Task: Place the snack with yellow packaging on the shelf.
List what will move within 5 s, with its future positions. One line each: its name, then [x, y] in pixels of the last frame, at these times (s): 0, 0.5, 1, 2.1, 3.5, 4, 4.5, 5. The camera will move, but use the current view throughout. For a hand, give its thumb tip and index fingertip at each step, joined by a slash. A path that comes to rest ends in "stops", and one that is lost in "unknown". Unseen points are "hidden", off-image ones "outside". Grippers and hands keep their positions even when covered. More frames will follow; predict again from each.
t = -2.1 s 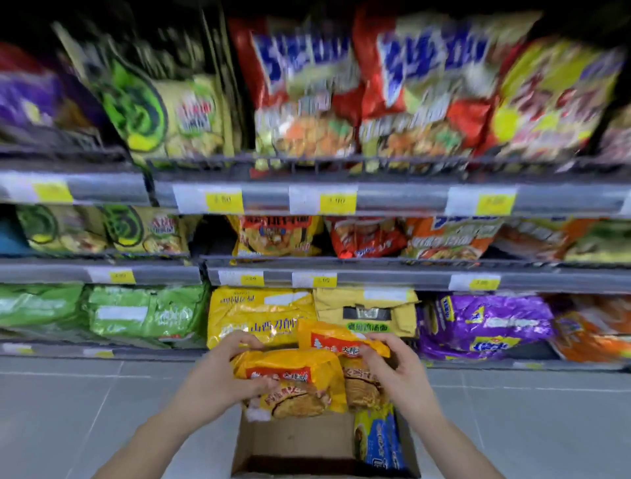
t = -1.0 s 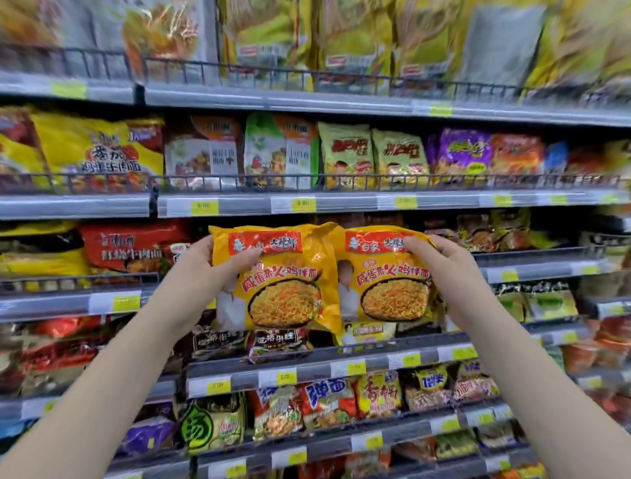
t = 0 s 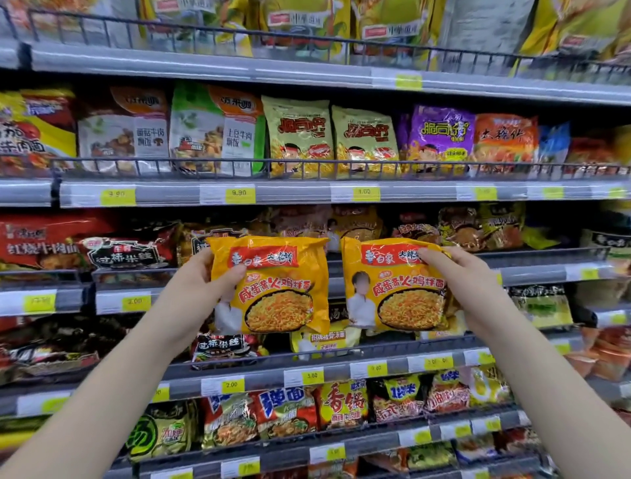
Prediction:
yellow noodle packet: [271, 285] [295, 269] [334, 265] [350, 269] [362, 236] [362, 239] [362, 240] [369, 236]
yellow noodle packet: [396, 284] [384, 258] [392, 237] [357, 228] hidden hidden hidden hidden
left hand: [247, 266]/[244, 268] [272, 244]/[274, 243] [314, 243]/[315, 246] [335, 247]/[328, 250] [338, 228]/[338, 219] [343, 218]/[331, 233] [350, 230]/[324, 226] [355, 244]/[351, 237]
right hand: [418, 246]/[414, 251] [399, 220]/[397, 226] [405, 204]/[399, 214] [372, 210]/[381, 206] [393, 217]/[394, 220] [380, 223]/[389, 218] [383, 228]/[391, 224] [388, 231]/[393, 227]

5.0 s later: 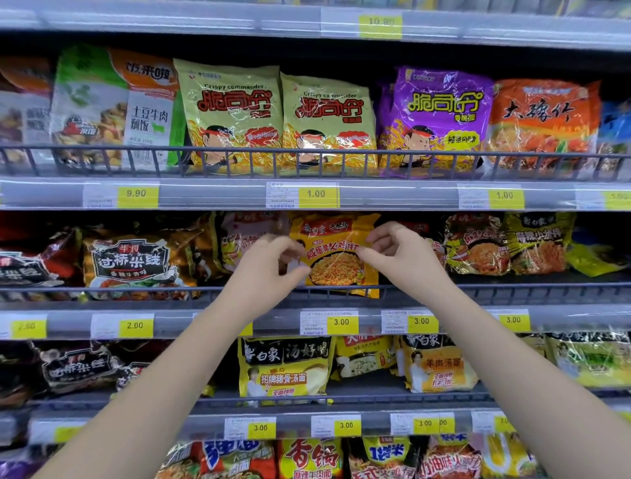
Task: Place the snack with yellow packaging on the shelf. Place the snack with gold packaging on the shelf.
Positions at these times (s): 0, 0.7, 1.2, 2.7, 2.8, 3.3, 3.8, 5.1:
left hand: [309, 266]/[306, 255] [301, 424]/[298, 407] outside outside outside outside outside outside
right hand: [358, 248]/[367, 242] [307, 402]/[310, 394] [267, 478]/[265, 472] outside outside outside outside outside

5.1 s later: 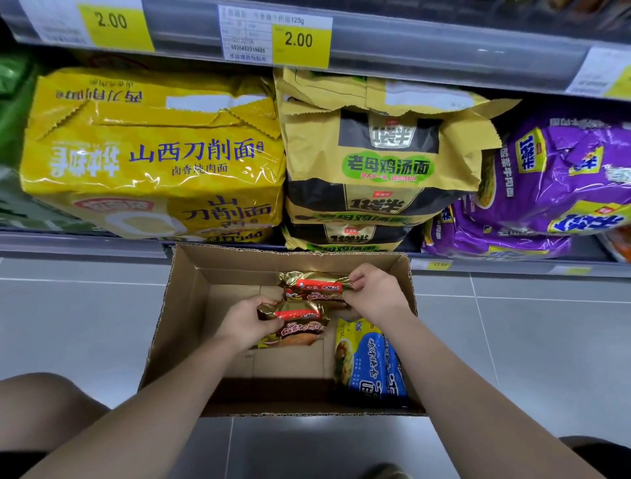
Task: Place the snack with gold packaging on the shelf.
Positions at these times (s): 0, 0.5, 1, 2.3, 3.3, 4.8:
gold noodle packet: [293, 323] [264, 316] [247, 310] hidden hidden hidden
left hand: [284, 324]/[279, 304] [254, 310]/[246, 296] [240, 298]/[226, 293] unknown
right hand: [345, 291]/[351, 276] [335, 295]/[351, 275] [325, 298]/[336, 285] unknown

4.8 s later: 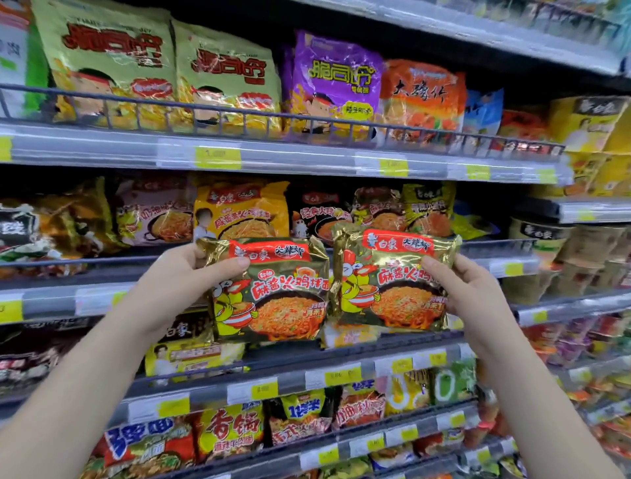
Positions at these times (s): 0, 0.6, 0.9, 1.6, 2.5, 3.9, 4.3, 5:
gold noodle packet: [269, 290] [349, 267] [357, 258] [355, 254] [384, 231] [386, 224] [391, 223] [399, 217]
gold noodle packet: [394, 279] [435, 231] [418, 215] [389, 213] [430, 215] hidden hidden hidden
left hand: [262, 258]/[243, 265] [367, 230]/[328, 242] [368, 222]/[339, 232] [359, 222]/[339, 226] [395, 203]/[373, 208] [382, 219]/[355, 205] [385, 218]/[363, 205] [384, 263]/[376, 260]
right hand: [423, 260]/[424, 264] [460, 207]/[450, 220] [445, 185]/[438, 190] [409, 194]/[419, 194] [425, 198]/[420, 200] [417, 215]/[423, 199] [424, 213]/[434, 202] [397, 231]/[397, 221]

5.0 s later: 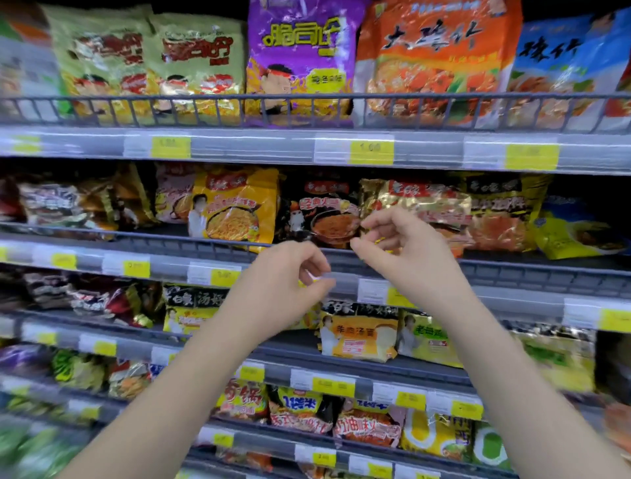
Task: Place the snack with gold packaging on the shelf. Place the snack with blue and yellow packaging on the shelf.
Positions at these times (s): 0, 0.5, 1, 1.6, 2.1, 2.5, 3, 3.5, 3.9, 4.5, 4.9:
left hand: [335, 276]/[328, 271] [167, 352]/[159, 348] outside outside outside outside outside outside outside outside outside
right hand: [353, 238]/[362, 225] [183, 319]/[191, 306] outside outside outside outside outside outside outside outside outside

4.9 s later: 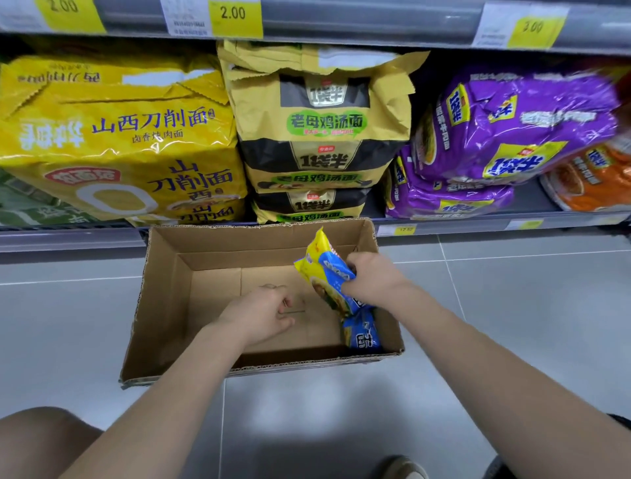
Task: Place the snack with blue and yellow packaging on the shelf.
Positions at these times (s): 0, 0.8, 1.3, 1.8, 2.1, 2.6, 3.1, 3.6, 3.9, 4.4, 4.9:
blue and yellow noodle packet: [328, 276] [349, 246] [354, 250] [359, 251] [359, 221] hidden hidden hidden hidden hidden hidden
blue and yellow noodle packet: [361, 328] [363, 325] [336, 322] [321, 307] [271, 280] hidden hidden hidden hidden hidden hidden
left hand: [293, 321]/[291, 306] [344, 309]/[367, 297] [331, 303]/[346, 291] [308, 305]/[303, 293] [266, 276]/[261, 255] unknown
right hand: [344, 284]/[349, 278] [364, 249]/[363, 234] [370, 252]/[377, 241] [374, 254]/[383, 249] [377, 221]/[387, 202] unknown

